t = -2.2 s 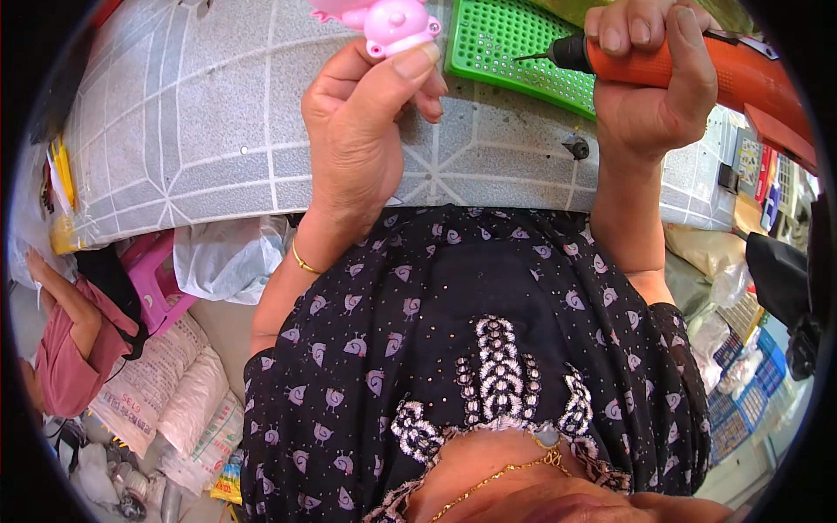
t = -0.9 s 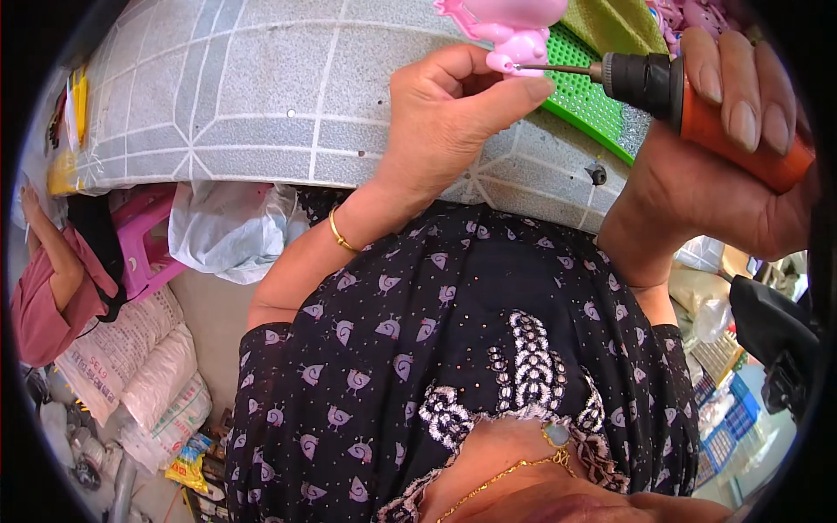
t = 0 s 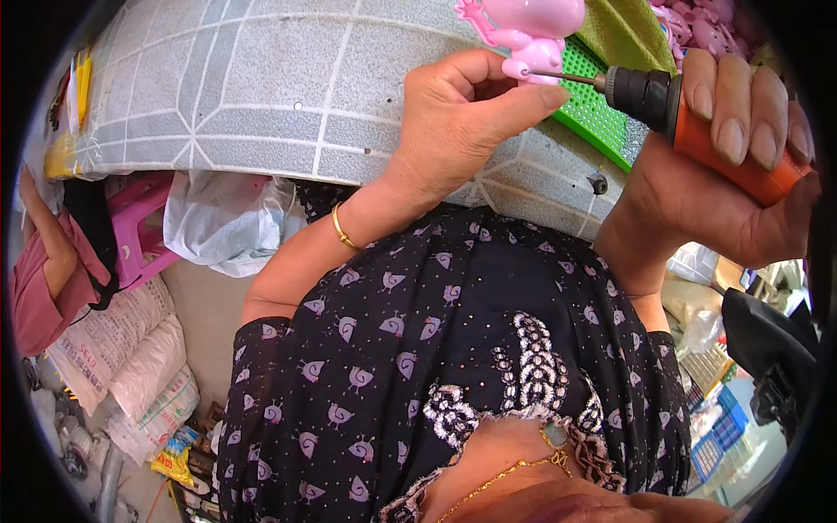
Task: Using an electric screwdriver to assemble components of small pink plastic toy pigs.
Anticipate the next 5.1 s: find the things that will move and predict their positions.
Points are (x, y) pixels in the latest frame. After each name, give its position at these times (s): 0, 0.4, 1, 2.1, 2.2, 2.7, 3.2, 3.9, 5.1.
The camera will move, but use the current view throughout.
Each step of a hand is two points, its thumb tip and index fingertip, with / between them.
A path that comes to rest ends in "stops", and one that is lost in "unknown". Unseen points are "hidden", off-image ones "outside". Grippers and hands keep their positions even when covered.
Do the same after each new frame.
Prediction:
orange electric screwdriver: (739, 141) (730, 167) (729, 197) (744, 161) (744, 162) (747, 176) (765, 206) (792, 156) hidden
pink plastic toy pig: (531, 24) (523, 23) (525, 24) (522, 15) (522, 16) (504, 6) (503, 3) (531, 25) (171, 201)
left hand: (557, 99)/(545, 88) (552, 94)/(543, 88) (549, 93)/(536, 89) (530, 76)/(529, 77) (531, 80)/(529, 77) (517, 72)/(517, 71) (511, 74)/(509, 73) (533, 106)/(534, 80) (201, 220)/(191, 233)
right hand: (791, 167)/(773, 128) (791, 220)/(774, 181) (778, 241)/(753, 196) (810, 219)/(798, 163) (810, 219)/(799, 163) (798, 204)/(792, 150) (770, 172)/(742, 159) (778, 114)/(774, 107) unknown

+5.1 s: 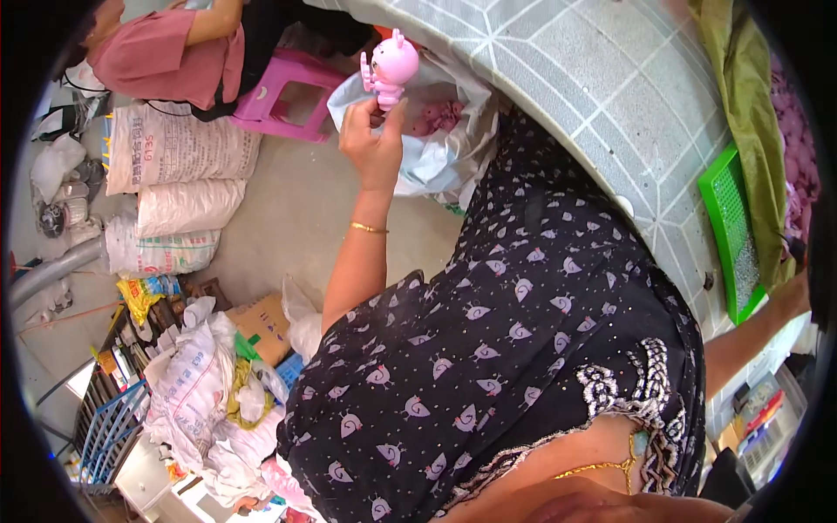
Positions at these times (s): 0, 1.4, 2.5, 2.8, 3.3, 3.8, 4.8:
pink plastic toy pig: (392, 69) (761, 152) (757, 128) (758, 129) (755, 128) (755, 132) (740, 113)
left hand: (404, 104)/(386, 106) (734, 72)/(750, 102) (732, 54)/(765, 98) (734, 52)/(767, 101) (732, 49)/(764, 101) (735, 47)/(765, 113) (701, 24)/(745, 78)

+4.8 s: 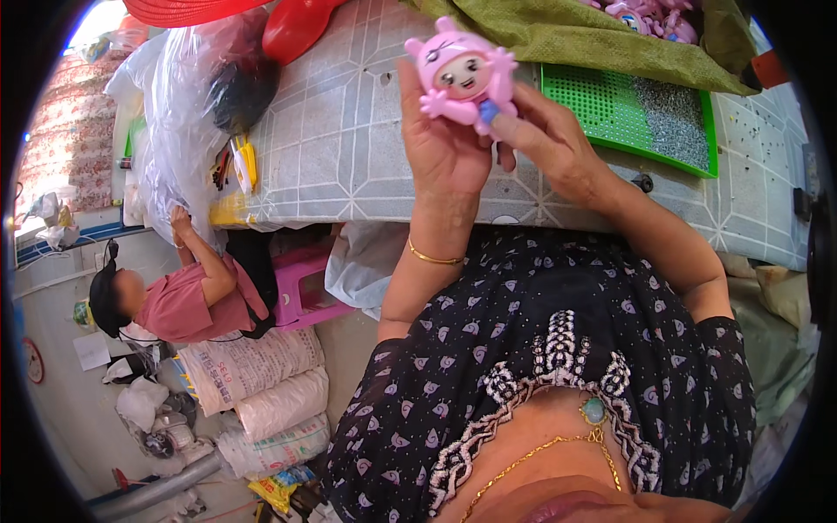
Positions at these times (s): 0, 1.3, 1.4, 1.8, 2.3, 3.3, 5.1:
pink plastic toy pig: hidden outside outside (584, 6) (561, 37) (566, 52) (514, 57)
left hand: (383, 73)/(443, 46) (310, 242)/(313, 229) (304, 220)/(306, 202) (505, 28)/(542, 34) (522, 29)/(530, 4) (526, 36)/(536, 22) (465, 36)/(501, 16)
right hand: (490, 123)/(472, 105) outside outside (637, 6)/outside (609, 59)/(602, 39) (591, 81)/(574, 65) unknown

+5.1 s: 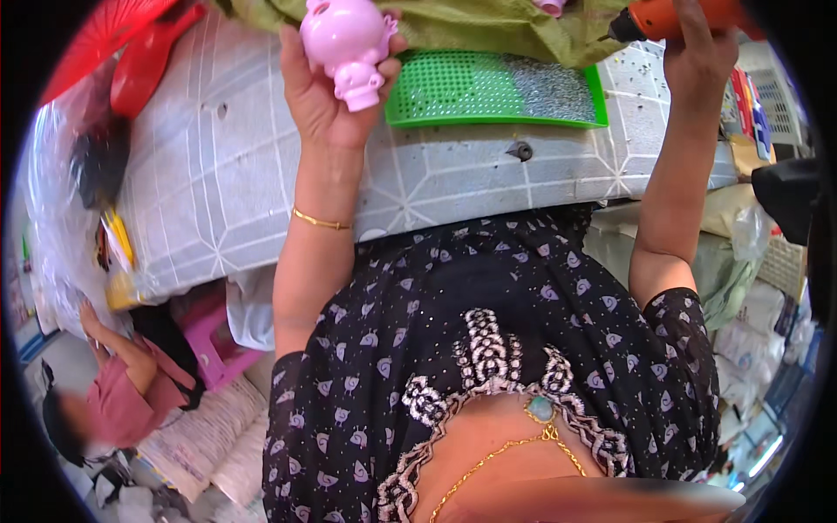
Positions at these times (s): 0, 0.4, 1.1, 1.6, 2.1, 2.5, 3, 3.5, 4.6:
orange electric screwdriver: (687, 16) outside (541, 15) (543, 19) (590, 6) (560, 13) (547, 19) (531, 23) (556, 27)
pink plastic toy pig: (348, 43) (351, 59) (356, 83) (359, 83) (365, 72) (364, 74) (371, 80) stops
left hand: (280, 36)/outside (256, 27)/outside (249, 29)/outside (254, 25)/outside (279, 21)/outside stops

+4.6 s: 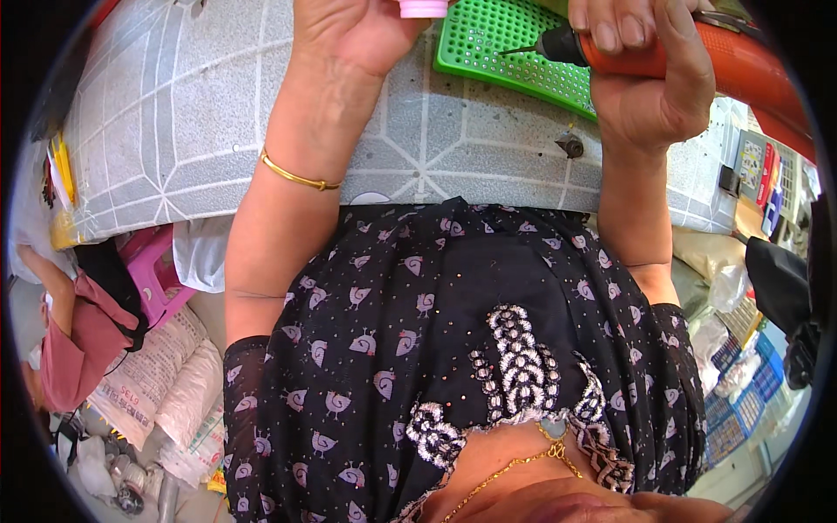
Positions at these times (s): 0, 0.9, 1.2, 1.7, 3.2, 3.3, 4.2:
orange electric screwdriver: (700, 59) (729, 64) hidden hidden hidden hidden hidden
pink plastic toy pig: (422, 8) outside outside outside outside stops
left hand: outside outside outside outside (550, 6)/outside (552, 8)/outside (575, 25)/outside

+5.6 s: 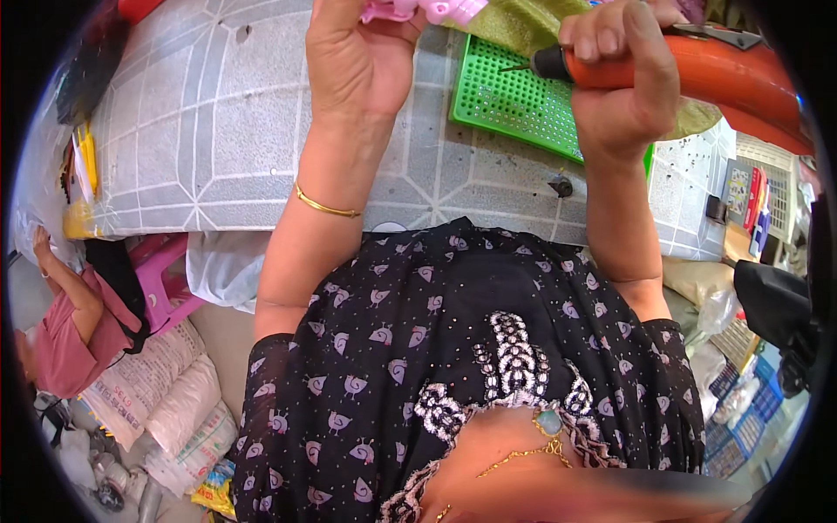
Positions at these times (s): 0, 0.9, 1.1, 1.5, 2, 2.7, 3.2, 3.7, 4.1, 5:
orange electric screwdriver: (687, 68) (663, 84) (666, 91) (665, 101) (649, 96) (661, 98) (761, 115) hidden hidden (735, 43)
pink plastic toy pig: hidden hidden hidden hidden hidden hidden (472, 18) (497, 32) (501, 35) (504, 34)
left hand: outside outside outside outside outside outside (488, 20)/outside (522, 42)/outside (526, 45)/outside (530, 40)/outside
right hand: (655, 7)/(656, 11) (638, 15)/(639, 23) (676, 62)/(658, 51) (675, 70)/(653, 54) (664, 72)/(640, 52) (673, 71)/(659, 71) unknown

